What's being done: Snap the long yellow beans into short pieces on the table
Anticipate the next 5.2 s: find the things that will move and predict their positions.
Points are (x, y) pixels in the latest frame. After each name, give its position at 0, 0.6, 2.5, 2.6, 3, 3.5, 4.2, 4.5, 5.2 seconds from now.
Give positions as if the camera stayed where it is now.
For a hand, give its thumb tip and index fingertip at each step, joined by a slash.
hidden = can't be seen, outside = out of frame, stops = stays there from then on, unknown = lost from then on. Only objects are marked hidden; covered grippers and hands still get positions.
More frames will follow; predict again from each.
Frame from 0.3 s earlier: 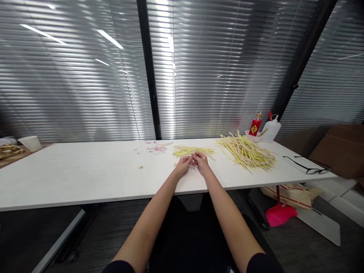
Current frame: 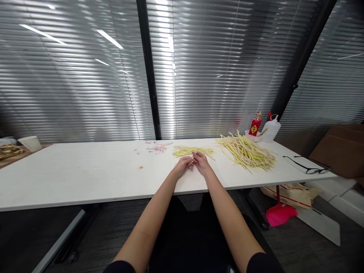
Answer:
left hand: (193, 158)/(192, 163) (194, 159)/(194, 163) (193, 157)/(190, 162) (193, 157)/(191, 162) (193, 158)/(192, 163) (191, 155)/(193, 158) (182, 157)/(181, 154) (189, 156)/(189, 153) (188, 154)/(188, 155)

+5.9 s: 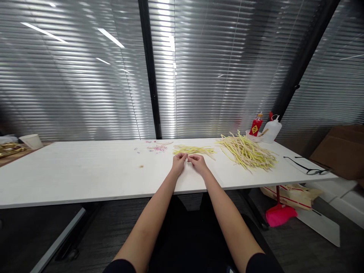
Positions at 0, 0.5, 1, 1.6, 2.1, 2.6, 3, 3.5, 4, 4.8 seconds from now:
short pale bean piece: hidden hidden hidden hidden (181, 156) (182, 157) (178, 159) hidden hidden (39, 177)
left hand: (188, 154)/(187, 158) (189, 154)/(189, 155) (183, 151)/(184, 151) (180, 159)/(182, 154) (185, 154)/(182, 149) (185, 153)/(183, 151) (175, 152)/(176, 155) (180, 156)/(179, 154) (92, 162)/(82, 155) (193, 156)/(190, 148)
right hand: (188, 158)/(187, 158) (189, 156)/(188, 156) (190, 155)/(188, 154) (196, 152)/(196, 151) (186, 161)/(188, 159) (184, 163)/(185, 162) (186, 161)/(187, 160) (186, 161)/(187, 162) (187, 162)/(187, 163) (197, 153)/(198, 152)

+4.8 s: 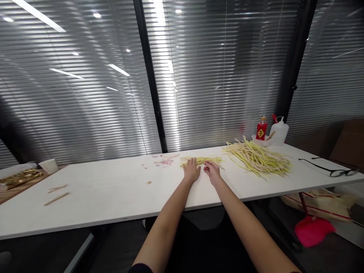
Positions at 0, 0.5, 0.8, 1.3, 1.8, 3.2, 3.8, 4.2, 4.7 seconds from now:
left hand: (201, 166)/(198, 159) (198, 166)/(200, 166) (196, 164)/(196, 164) (193, 163)/(193, 160) unknown
right hand: (205, 162)/(206, 162) (206, 162)/(206, 160) (206, 162)/(207, 159) (208, 160)/(210, 158) (207, 161)/(210, 160) (203, 168)/(200, 164) (202, 169)/(199, 166) stops

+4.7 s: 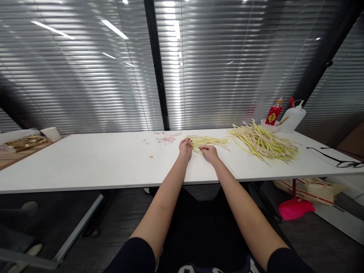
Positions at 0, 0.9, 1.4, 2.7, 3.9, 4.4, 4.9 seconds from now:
right hand: (203, 151)/(198, 149) (200, 150)/(197, 148) (194, 154)/(193, 149) (198, 153)/(197, 147) stops

